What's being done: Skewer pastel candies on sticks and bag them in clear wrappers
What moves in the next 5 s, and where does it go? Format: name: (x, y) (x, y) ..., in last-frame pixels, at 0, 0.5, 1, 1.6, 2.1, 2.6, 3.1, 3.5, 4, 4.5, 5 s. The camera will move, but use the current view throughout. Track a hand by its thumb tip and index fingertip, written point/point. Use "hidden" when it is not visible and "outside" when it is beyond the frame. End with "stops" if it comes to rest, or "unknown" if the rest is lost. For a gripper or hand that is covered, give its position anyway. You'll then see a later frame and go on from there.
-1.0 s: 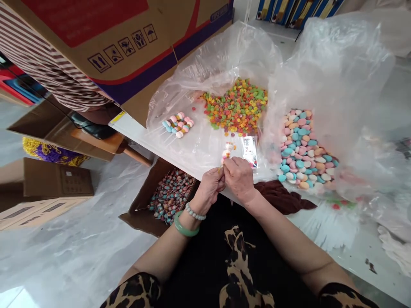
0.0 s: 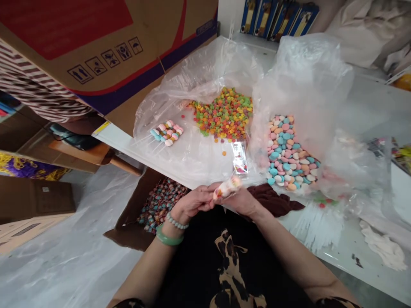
wrapped pastel candy skewer: (227, 187) (236, 205) (216, 176) (214, 188) (203, 184) (209, 191) hidden hidden hidden hidden hidden
clear printed wrapper: hidden hidden hidden hidden hidden hidden hidden hidden (241, 156) (247, 170) (243, 169)
left hand: (216, 194)/(213, 201) (220, 183)/(215, 184) (224, 158)/(227, 170) (225, 183)/(223, 187) (212, 171)/(213, 174) (217, 181)/(215, 185) (184, 197)/(183, 203) (169, 171)/(172, 172) (214, 167)/(220, 164) (255, 207)/(251, 204) (232, 206)/(232, 212)
right hand: (213, 199)/(213, 194) (224, 180)/(225, 188) (225, 161)/(225, 170) (223, 177)/(224, 184) (244, 164)/(238, 161) (222, 180)/(220, 176) (203, 190)/(201, 190) (215, 166)/(213, 169) (249, 159)/(248, 160) (254, 166)/(254, 169) (250, 172)/(250, 174)

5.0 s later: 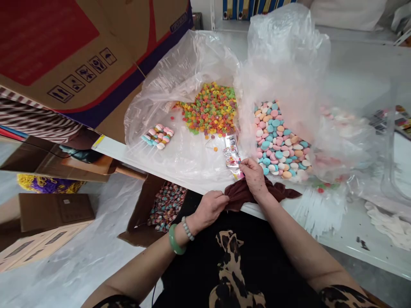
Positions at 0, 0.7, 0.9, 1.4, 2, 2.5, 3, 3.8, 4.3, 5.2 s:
clear printed wrapper: (234, 163) (190, 168) (179, 167) (158, 168) (142, 172) (144, 167) (160, 162) (191, 157) (189, 156) (177, 154)
pink and white candy skewer: hidden (161, 131) (161, 131) (161, 131) (168, 138) (177, 145) (193, 164) (198, 144) (196, 143) (205, 167)
left hand: (225, 201)/(225, 207) (190, 162)/(192, 167) (177, 163)/(184, 165) (151, 161)/(158, 164) (141, 172)/(142, 173) (148, 164)/(147, 164) (159, 156)/(157, 159) (200, 159)/(204, 162) (200, 160)/(200, 166) (179, 152)/(183, 158)
right hand: (241, 165)/(241, 167) (195, 171)/(202, 175) (185, 167)/(194, 175) (163, 168)/(169, 173) (175, 154)/(176, 155) (186, 152)/(191, 155) (209, 176)/(210, 179) (207, 162)/(209, 166) (206, 163)/(208, 166) (223, 178)/(220, 181)

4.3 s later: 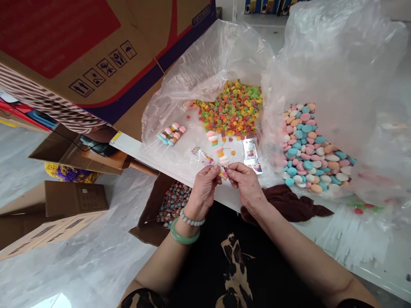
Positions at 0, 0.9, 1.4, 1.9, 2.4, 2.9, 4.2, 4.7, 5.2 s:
clear printed wrapper: (209, 161) (195, 157) (204, 158) (202, 160) (201, 161) (200, 164) (206, 163) (208, 163) (210, 166)
pink and white candy skewer: (217, 147) (225, 174) (222, 174) (219, 172) (217, 169) (217, 173) (212, 169) stops
left hand: (221, 166)/(219, 172) (198, 155)/(201, 161) (209, 162)/(212, 165) (211, 164)/(213, 166) (209, 162)/(213, 170) (204, 163)/(210, 173) (212, 165)/(214, 163) (214, 165)/(219, 166) (215, 166)/(222, 172)
right hand: (227, 170)/(229, 173) (244, 188)/(241, 191) (240, 188)/(238, 192) (233, 185)/(234, 189) (238, 181)/(235, 187) (242, 181)/(234, 184) (224, 186)/(228, 186) (226, 178)/(231, 185) (227, 180)/(230, 187)

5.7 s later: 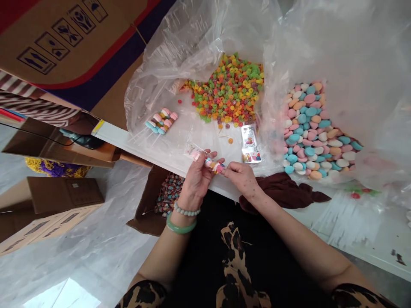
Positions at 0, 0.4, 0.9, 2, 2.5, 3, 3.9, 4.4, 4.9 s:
clear printed wrapper: (204, 159) (199, 157) (210, 153) (201, 152) (204, 153) (204, 153) (201, 150) (203, 160) (208, 149)
pink and white candy skewer: (208, 162) (203, 160) (211, 153) (203, 153) (205, 154) (205, 154) (203, 151) (205, 161) (208, 149)
left hand: (204, 151)/(210, 153) (201, 147)/(206, 151) (217, 166)/(217, 165) (220, 163)/(216, 171) (228, 171)/(225, 172) (219, 161)/(219, 167) (217, 158)/(222, 154) (227, 172)/(229, 166) (206, 164)/(205, 169)
right hand: (223, 169)/(230, 178) (218, 172)/(219, 177) (225, 170)/(227, 175) (223, 173)/(220, 179) (227, 171)/(220, 168) (225, 181)/(218, 181) (222, 172)/(219, 166) (223, 169)/(224, 175) (220, 141)/(218, 140)

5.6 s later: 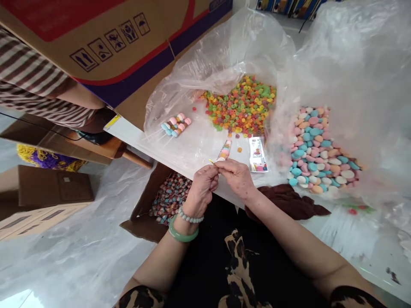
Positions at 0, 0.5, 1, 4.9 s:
clear printed wrapper: (225, 151) (233, 151) (252, 213) hidden
pink and white candy skewer: (225, 151) (233, 151) (252, 213) hidden
left hand: (222, 166)/(215, 174) (230, 164)/(224, 174) (237, 199)/(228, 200) unknown
right hand: (221, 169)/(213, 171) (231, 171)/(230, 160) (236, 205)/(232, 204) outside

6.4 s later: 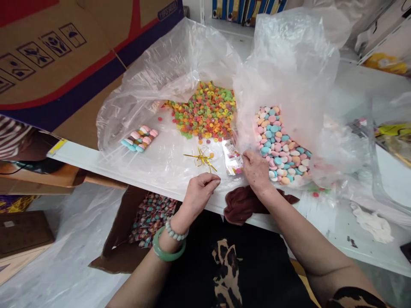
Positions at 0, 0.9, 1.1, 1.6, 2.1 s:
clear printed wrapper: (234, 157) (112, 201) (113, 205) (126, 177) (167, 168)
pink and blue candy skewer: (144, 144) (144, 144) (144, 144) (166, 152) (183, 149)
left hand: (220, 182)/(221, 183) (122, 190)/(124, 193) (126, 200)/(123, 200) (137, 174)/(142, 176) (175, 165)/(181, 168)
right hand: (246, 156)/(242, 159) (147, 165)/(145, 167) (132, 162)/(137, 163) (183, 163)/(189, 163) (194, 174)/(196, 177)

